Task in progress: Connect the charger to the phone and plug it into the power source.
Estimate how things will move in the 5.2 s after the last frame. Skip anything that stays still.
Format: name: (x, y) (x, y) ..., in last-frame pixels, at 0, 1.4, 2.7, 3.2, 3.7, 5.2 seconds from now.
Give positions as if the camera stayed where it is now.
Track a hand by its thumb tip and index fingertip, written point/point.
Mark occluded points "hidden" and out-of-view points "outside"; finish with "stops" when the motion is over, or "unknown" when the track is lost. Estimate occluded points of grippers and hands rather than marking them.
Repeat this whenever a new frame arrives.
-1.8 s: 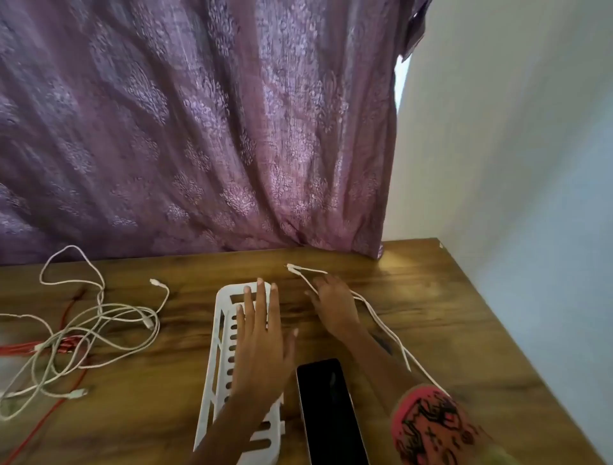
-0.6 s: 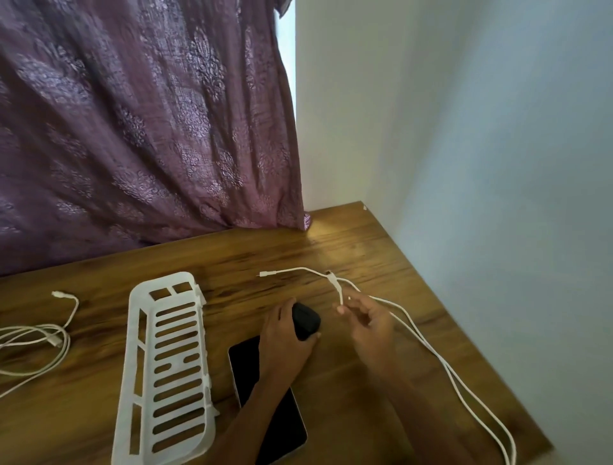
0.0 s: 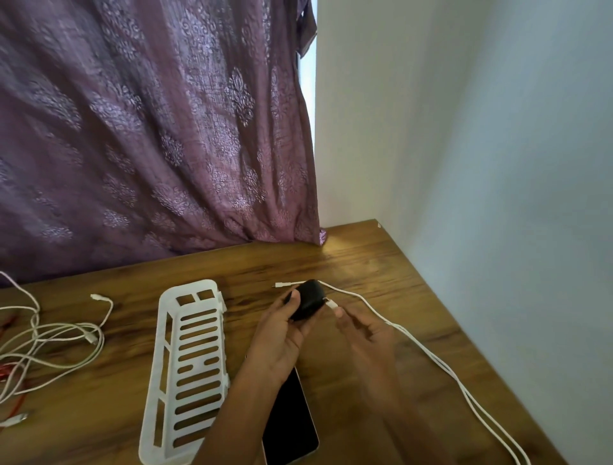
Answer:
black earbuds case: (307, 299) (304, 290) (317, 313) (308, 299) stops
black smartphone: (287, 417) (287, 417) (287, 417) (287, 417) (287, 417) (273, 341)
white charging cable: (436, 360) (417, 364) (397, 350) stops
white charging cable: (412, 337) (412, 337) (412, 337) (412, 337) (346, 295) (452, 393)
left hand: (301, 292)/(309, 288) (302, 281)/(303, 281) (319, 306)/(306, 304) (310, 296)/(298, 291) (282, 325)/(258, 311) (235, 278)/(222, 281)
right hand: (333, 309)/(327, 303) (318, 299)/(312, 322) (331, 321)/(331, 318) (321, 307)/(316, 303) (280, 283)/(285, 281) (310, 314)/(314, 314)

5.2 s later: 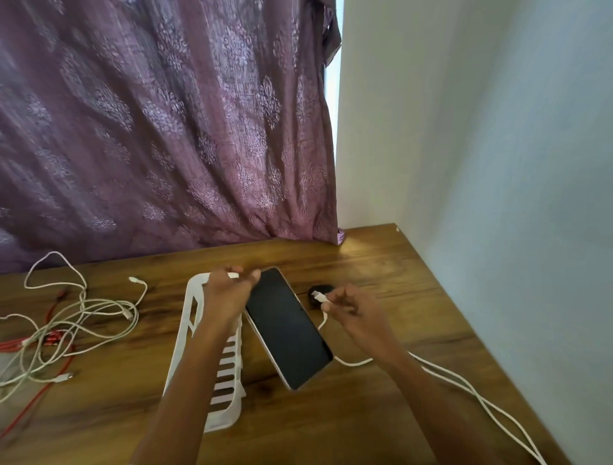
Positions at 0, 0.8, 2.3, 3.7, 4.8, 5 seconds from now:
black smartphone: (286, 328) (311, 246) (308, 241) (285, 316) (282, 351) (284, 349)
white charging cable: (445, 371) (469, 378) (467, 405) (430, 440) stops
left hand: (256, 267)/(244, 269) (315, 243)/(316, 241) (316, 240)/(316, 238) (285, 317)/(276, 298) (277, 383)/(255, 347) (279, 387)/(258, 352)
right hand: (322, 304)/(326, 304) (349, 238)/(349, 242) (334, 267)/(334, 276) (311, 342)/(308, 340) (305, 374)/(305, 376) (305, 374)/(304, 379)

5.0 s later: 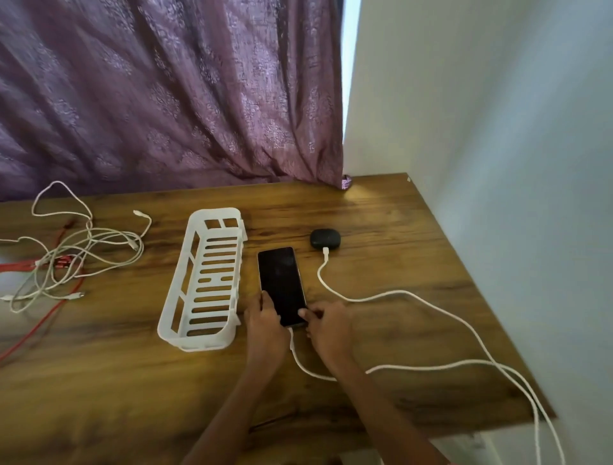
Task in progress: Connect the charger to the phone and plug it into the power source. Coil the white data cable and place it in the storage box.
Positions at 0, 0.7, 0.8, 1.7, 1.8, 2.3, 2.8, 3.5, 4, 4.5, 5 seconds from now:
black smartphone: (283, 286) (282, 286) (282, 286) (282, 286) (282, 286) (282, 286) (282, 286) (282, 286) (282, 286) (279, 281) (288, 254)
left hand: (276, 317)/(257, 286) outside/(368, 422) outside/(396, 446) (438, 447)/(462, 424) (439, 448)/(462, 425) (431, 447)/(456, 422) outside/(470, 437) outside/(356, 401) (278, 323)/(259, 286) (278, 303)/(259, 282) (261, 269)/(253, 245)
right hand: (301, 307)/(300, 312) outside/(388, 454) outside outside outside outside outside outside/(489, 459) (290, 318)/(307, 297) (300, 291)/(291, 290) (313, 267)/(301, 248)

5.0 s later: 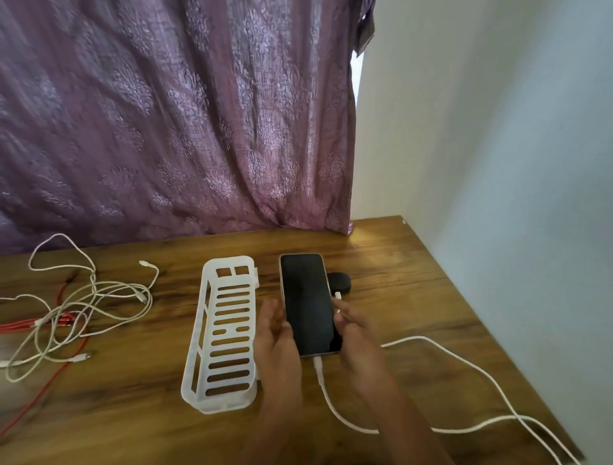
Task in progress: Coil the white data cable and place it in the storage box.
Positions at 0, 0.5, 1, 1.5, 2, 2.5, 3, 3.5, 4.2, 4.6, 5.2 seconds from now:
black smartphone: (309, 303) (315, 207) (317, 139) (323, 127) (320, 135) (317, 138) (319, 139) (317, 149) (304, 238) (301, 280) (305, 328)
left hand: (286, 320)/(276, 295) (285, 220)/(292, 190) (285, 163)/(290, 121) (290, 158)/(291, 109) (286, 163)/(285, 117) (285, 164)/(285, 120) (285, 165)/(286, 120) (282, 178)/(282, 135) (276, 259)/(279, 229) (275, 298)/(277, 271) (291, 339)/(285, 317)
right hand: (337, 315)/(324, 297) (347, 218)/(335, 198) (353, 161)/(344, 131) (360, 155)/(352, 125) (355, 162)/(348, 134) (354, 163)/(346, 136) (355, 164)/(347, 138) (351, 177)/(344, 150) (335, 255)/(327, 232) (325, 295)/(319, 276) (329, 338)/(325, 322)

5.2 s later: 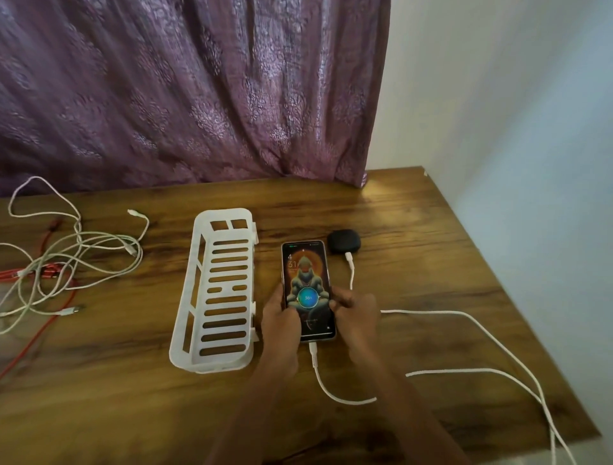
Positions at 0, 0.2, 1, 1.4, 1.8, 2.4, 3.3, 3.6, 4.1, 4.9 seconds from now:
black earbuds case: (344, 241) (344, 241) (344, 241) (346, 240) (347, 234) (386, 164) (439, 150) (451, 150) (445, 149) (387, 184)
left hand: (292, 301)/(287, 278) (292, 306)/(287, 282) (313, 285)/(299, 256) (343, 248)/(327, 218) (341, 246)/(335, 216) (358, 199)/(367, 126) (396, 202)/(415, 90) (403, 202)/(429, 89) (401, 200)/(424, 85) (372, 214)/(369, 150)
right hand: (334, 301)/(331, 283) (331, 300)/(328, 284) (334, 266)/(333, 251) (358, 254)/(351, 219) (356, 252)/(350, 218) (395, 197)/(414, 124) (440, 196)/(492, 96) (446, 195)/(507, 94) (444, 194)/(498, 93) (397, 213)/(400, 157)

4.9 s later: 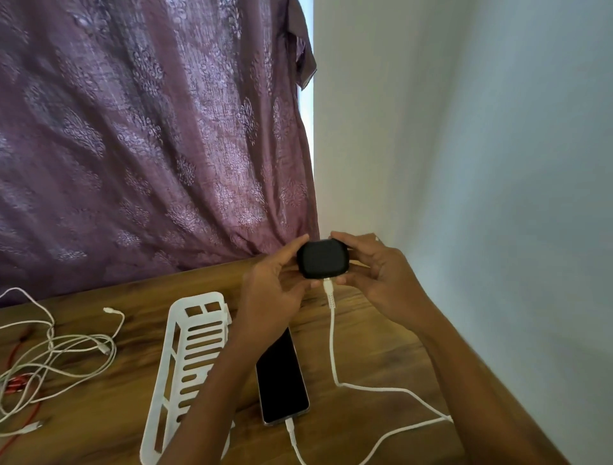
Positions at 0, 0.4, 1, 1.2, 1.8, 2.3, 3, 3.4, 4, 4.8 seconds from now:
black earbuds case: (323, 259) (315, 299) (314, 308) stops
off-white data cable: (67, 360) (67, 360) (67, 360) (67, 360) (67, 360) (67, 360) (67, 360) (67, 360) outside (51, 362)
left hand: (316, 284)/(305, 235) (309, 311)/(302, 281) (309, 313)/(301, 291) (308, 313)/(297, 290) (276, 324)/(257, 294) (152, 374)/(135, 334) outside outside outside outside
right hand: (336, 281)/(328, 238) (327, 314)/(319, 283) (324, 319)/(315, 295) (324, 318)/(316, 293) (312, 312)/(303, 292) (183, 349)/(172, 334) outside outside outside outside

